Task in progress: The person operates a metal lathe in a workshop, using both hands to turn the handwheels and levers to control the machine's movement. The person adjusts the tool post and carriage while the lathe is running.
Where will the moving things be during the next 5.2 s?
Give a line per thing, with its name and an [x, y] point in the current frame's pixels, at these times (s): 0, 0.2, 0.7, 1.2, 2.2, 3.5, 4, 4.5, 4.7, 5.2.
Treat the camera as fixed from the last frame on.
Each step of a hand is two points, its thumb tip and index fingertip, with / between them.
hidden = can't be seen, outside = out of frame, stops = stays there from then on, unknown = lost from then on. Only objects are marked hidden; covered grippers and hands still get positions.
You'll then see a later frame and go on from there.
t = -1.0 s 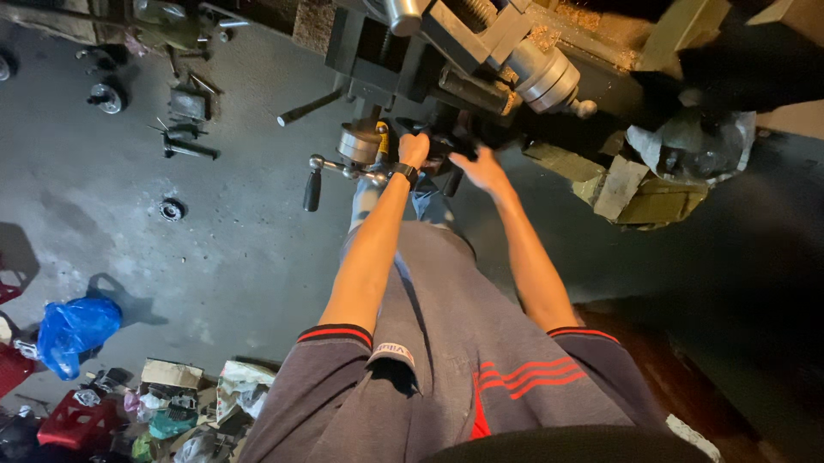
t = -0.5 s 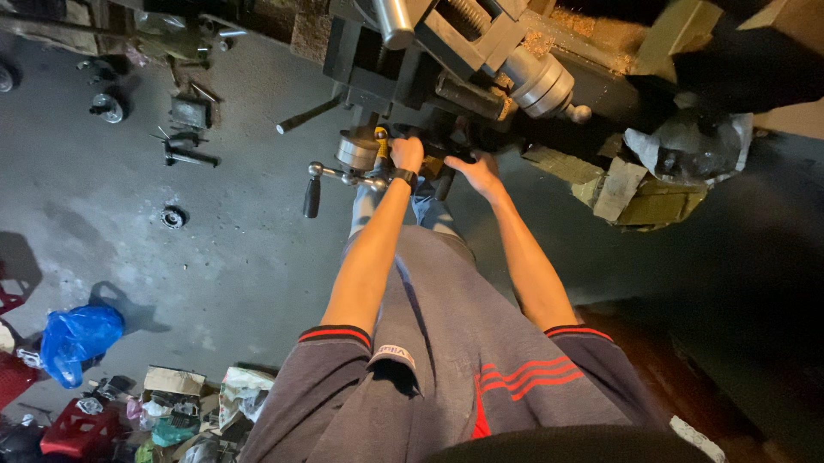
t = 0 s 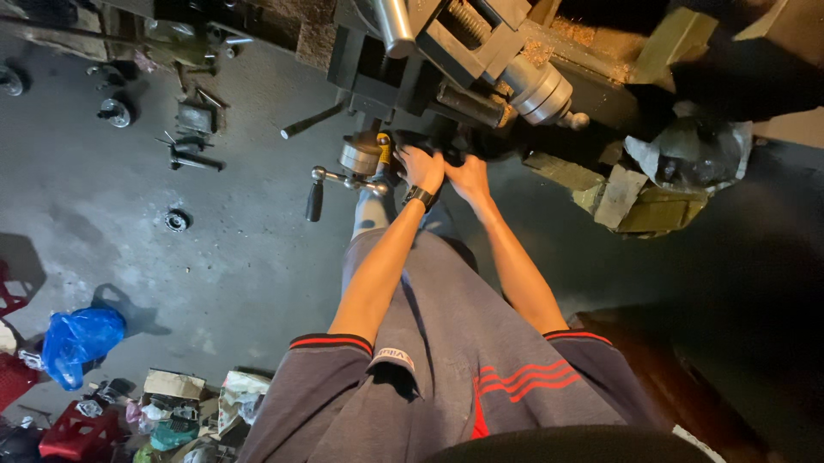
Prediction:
left hand: [437, 153]/[403, 145] [427, 149]/[409, 149] [418, 154]/[409, 159] [445, 153]/[405, 148] [416, 141]/[403, 143] [413, 145]/[412, 153] [406, 165]/[409, 156] [338, 171]/[331, 160] [338, 175]/[324, 163] [349, 177]/[332, 167]
right hand: [429, 161]/[448, 164] [431, 167]/[452, 171] [441, 170]/[467, 164] [432, 164]/[446, 171] [432, 165]/[458, 156] [434, 167]/[461, 162] [426, 169]/[452, 167] [414, 168]/[449, 173] [409, 165]/[443, 173] [402, 159]/[437, 163]

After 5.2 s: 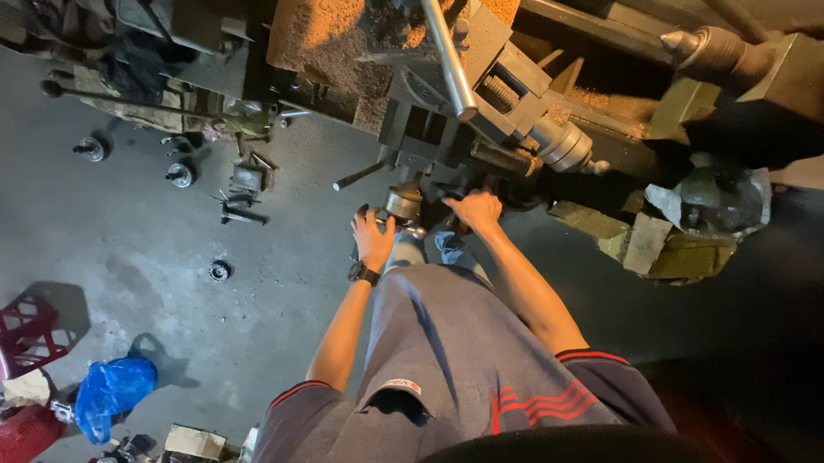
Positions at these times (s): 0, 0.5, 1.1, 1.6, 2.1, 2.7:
left hand: [395, 222]/[380, 214] [412, 238]/[383, 225] [414, 238]/[386, 232] [417, 239]/[383, 222] [475, 217]/[475, 199] [481, 213]/[471, 210]
right hand: [441, 206]/[471, 210] [439, 205]/[465, 212] [442, 202]/[465, 217] [493, 206]/[492, 211] [500, 208]/[499, 210] [505, 204]/[505, 197]

